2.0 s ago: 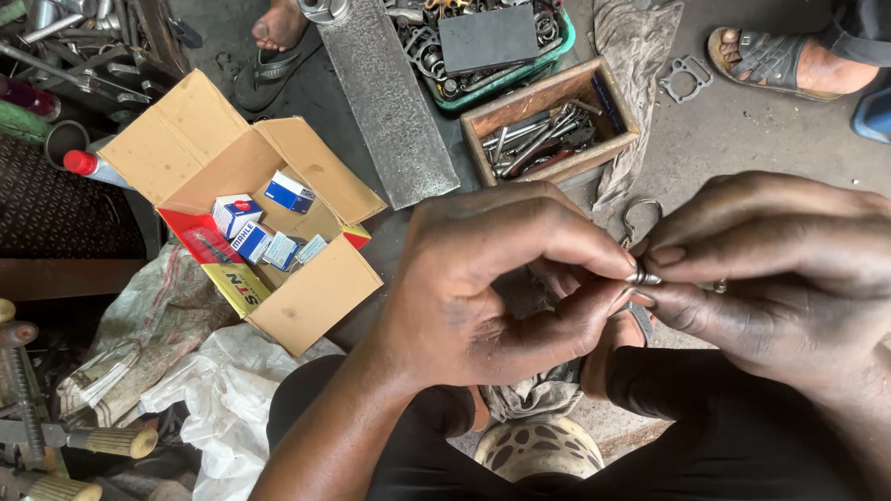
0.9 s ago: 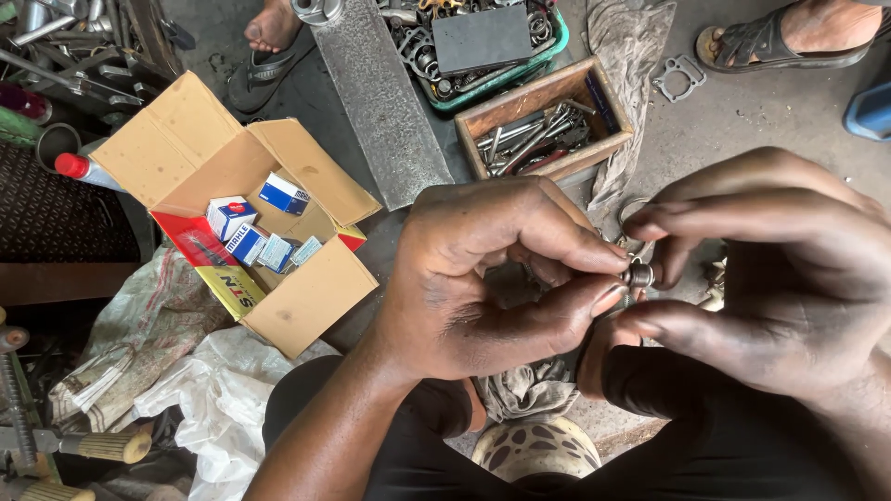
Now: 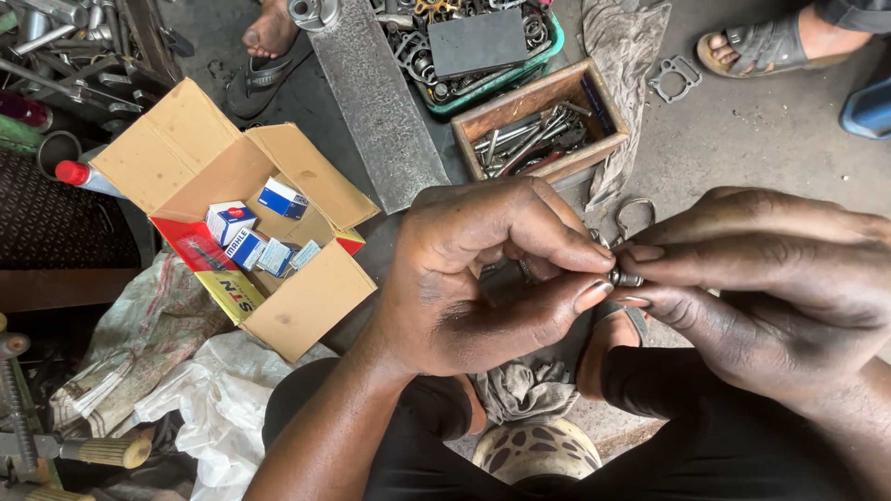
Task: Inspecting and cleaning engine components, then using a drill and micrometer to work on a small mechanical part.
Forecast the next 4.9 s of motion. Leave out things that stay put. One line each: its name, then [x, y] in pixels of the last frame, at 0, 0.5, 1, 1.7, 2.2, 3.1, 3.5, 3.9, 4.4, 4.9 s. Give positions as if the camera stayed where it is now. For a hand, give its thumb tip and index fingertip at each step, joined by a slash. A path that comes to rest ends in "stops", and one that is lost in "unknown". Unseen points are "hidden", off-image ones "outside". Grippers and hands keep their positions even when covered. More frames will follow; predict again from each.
dark worn metal valve guide: [625, 278] [583, 237] hidden hidden hidden hidden hidden hidden hidden hidden
orange valve guides box: hidden hidden hidden hidden [521, 129] [556, 134] [577, 153] [568, 140] [569, 138] [566, 151]
left hand: [587, 291]/[587, 264] [560, 248]/[553, 233] [462, 66]/[483, 48] [441, 54]/[468, 52] [491, 105]/[472, 111] [565, 178]/[501, 104] [453, 116]/[439, 58] [517, 185]/[534, 149] [540, 215]/[551, 93] [528, 210]/[547, 94]
right hand: [635, 301]/[648, 262] [622, 229]/[618, 203] unknown

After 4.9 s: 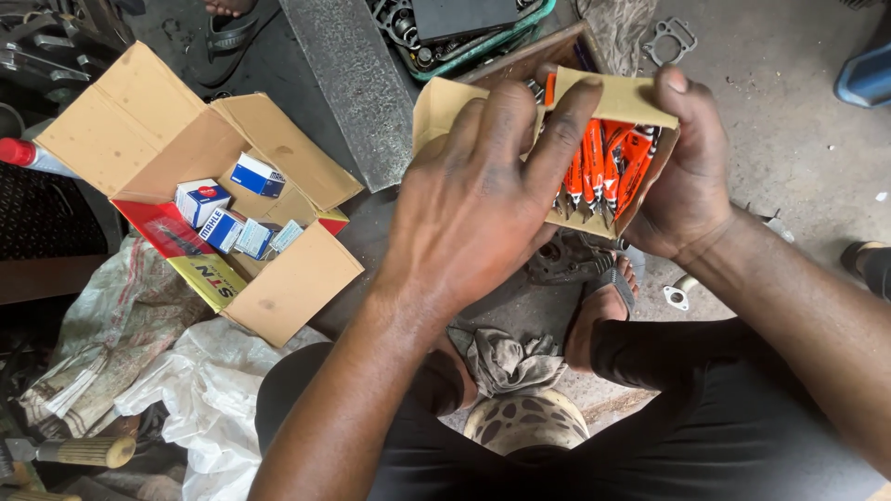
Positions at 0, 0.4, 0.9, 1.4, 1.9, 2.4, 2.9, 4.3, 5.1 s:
orange valve guides box: [601, 153] [587, 138] [585, 138] [576, 133] [614, 140] [626, 129] [610, 118] [616, 157] [603, 156]
orange plastic packet with striped end: hidden hidden hidden hidden [582, 141] [605, 135] [710, 272] hidden [564, 218]
left hand: [547, 218]/[587, 83] [626, 187]/[616, 158] [600, 180]/[592, 148] [629, 177]/[612, 161] [578, 150]/[572, 151] [619, 168]/[576, 164] [678, 220]/[663, 175] outside [575, 219]/[555, 106]
right hand: [694, 71]/[550, 92] [655, 84]/[564, 82] [648, 95]/[564, 77] [649, 109]/[573, 59] [689, 74]/[579, 73] [716, 65]/[609, 56] [706, 62]/[635, 53] [712, 79]/[605, 51] [694, 76]/[567, 84]

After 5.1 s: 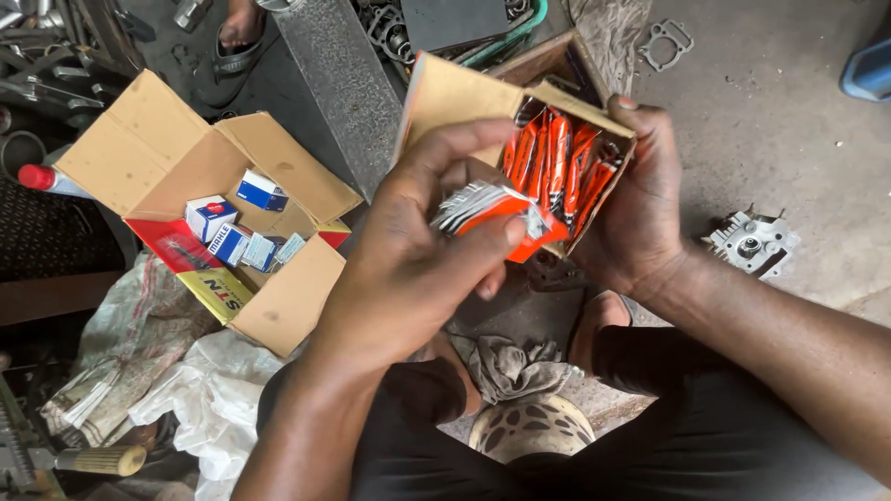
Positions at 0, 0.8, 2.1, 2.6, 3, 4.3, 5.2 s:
orange valve guides box: [560, 167] [559, 173] [548, 177] [577, 158] [585, 153] [568, 175] [571, 177]
orange plastic packet with striped end: [501, 220] [529, 156] [547, 148] [556, 291] [531, 318] stops
shiny metal valve guide: hidden hidden hidden [534, 147] [545, 146] [538, 179] [541, 182]
left hand: [514, 221]/[499, 124] [539, 217]/[484, 166] [483, 143]/[488, 140] [485, 188]/[481, 189] [537, 219]/[550, 181] [530, 205]/[557, 134] [529, 189]/[553, 138]
right hand: [628, 91]/[525, 104] [633, 109]/[550, 112] [622, 102]/[511, 126] [643, 96]/[536, 105] [664, 94]/[549, 85] [633, 100]/[525, 122] [639, 104]/[530, 116]

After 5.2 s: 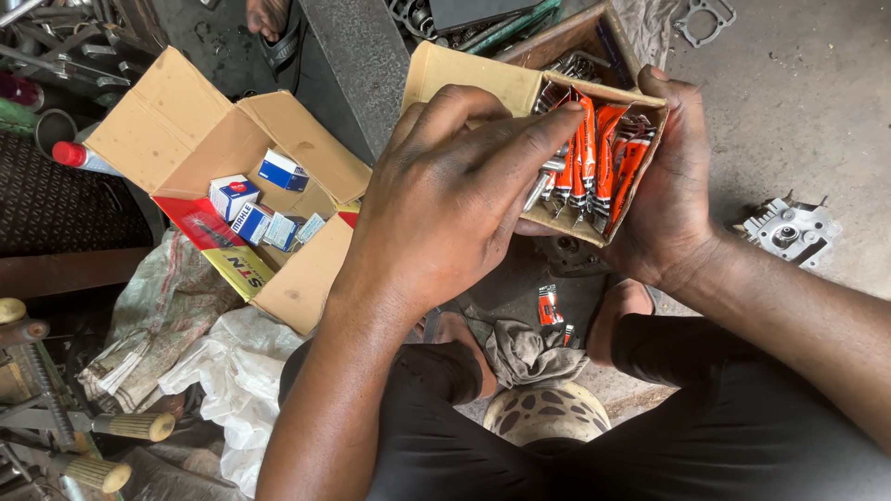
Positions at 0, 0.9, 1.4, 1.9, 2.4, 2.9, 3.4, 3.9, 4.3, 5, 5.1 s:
orange valve guides box: [588, 156] [598, 146] [671, 83] [584, 109] [572, 94] [591, 92] [584, 89] [576, 89] [571, 111] [589, 119] [605, 118]
shiny metal valve guide: [553, 163] [565, 145] hidden hidden hidden hidden hidden hidden hidden hidden hidden
left hand: [539, 171]/[567, 112] [554, 170]/[569, 135] [568, 145]/[543, 102] [543, 121]/[527, 102] [576, 162]/[536, 84] [624, 205]/[582, 78] [615, 185]/[512, 74] [607, 169]/[507, 72] [587, 153]/[509, 70] [502, 126]/[479, 88] [470, 102]/[461, 80]
right hand: [667, 71]/[542, 89] [671, 49]/[554, 85] [874, 7]/[630, 29] [612, 109]/[562, 67] [653, 60]/[547, 64] [621, 59]/[561, 60] [572, 116]/[565, 66] [669, 45]/[574, 19] [688, 59]/[610, 92] [692, 31]/[606, 63] [722, 56]/[627, 72]

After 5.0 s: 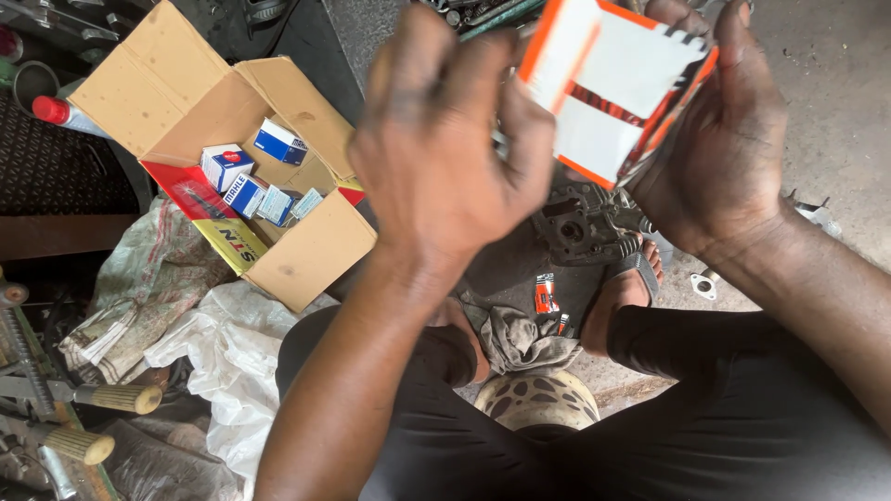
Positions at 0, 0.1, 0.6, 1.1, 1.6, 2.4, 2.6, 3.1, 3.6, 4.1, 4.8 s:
dark worn metal valve guide: hidden hidden hidden hidden hidden hidden hidden hidden [462, 75] [503, 71] [437, 59]
orange valve guides box: [620, 95] [634, 93] [652, 100] [654, 86] [638, 94] [616, 85] [612, 90] [641, 81] [664, 72] [610, 104] [664, 107]
shiny metal valve guide: hidden hidden hidden hidden hidden hidden hidden [520, 90] [466, 102] [479, 97] [446, 135]
left hand: [519, 96]/[495, 48] [483, 65]/[474, 37] [546, 119]/[589, 81] [540, 188]/[531, 181] [564, 149]/[547, 128] [552, 136]/[529, 134] [552, 131]/[526, 122] [495, 91]/[510, 77] [470, 119]/[494, 18] [527, 83]/[556, 64] [466, 60]/[487, 58]
right hand: outside/[642, 26] [767, 26]/[659, 38] [781, 41]/outside [797, 23]/outside [789, 42]/[680, 31] [756, 63]/[671, 15] [773, 97]/[678, 2] [806, 62]/[687, 28] [843, 46]/outside [728, 41]/[609, 22] [779, 55]/[618, 19]

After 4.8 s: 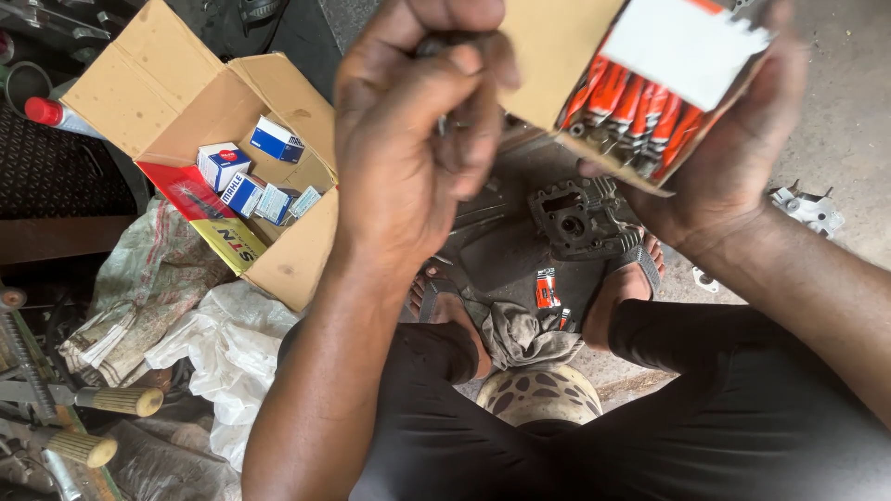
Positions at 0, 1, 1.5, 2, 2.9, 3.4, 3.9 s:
orange valve guides box: [654, 86] [653, 75] [641, 70] [594, 172] [460, 188] [402, 219] [402, 219]
crumpled grey rag: [525, 335] [525, 335] [525, 335] [525, 335] [525, 335] [525, 335] [513, 361]
left hand: [462, 49]/[482, 46] [651, 168]/[636, 79] [614, 154]/[530, 17] [563, 176]/[499, 120] [483, 135]/[424, 107] [400, 153]/[358, 158] [516, 318]/[505, 316]
right hand: [769, 34]/[614, 10] [748, 89]/[619, 42] [727, 48]/outside [626, 43]/outside [503, 195]/[540, 60] [525, 192]/[552, 114] [519, 178]/[540, 109]

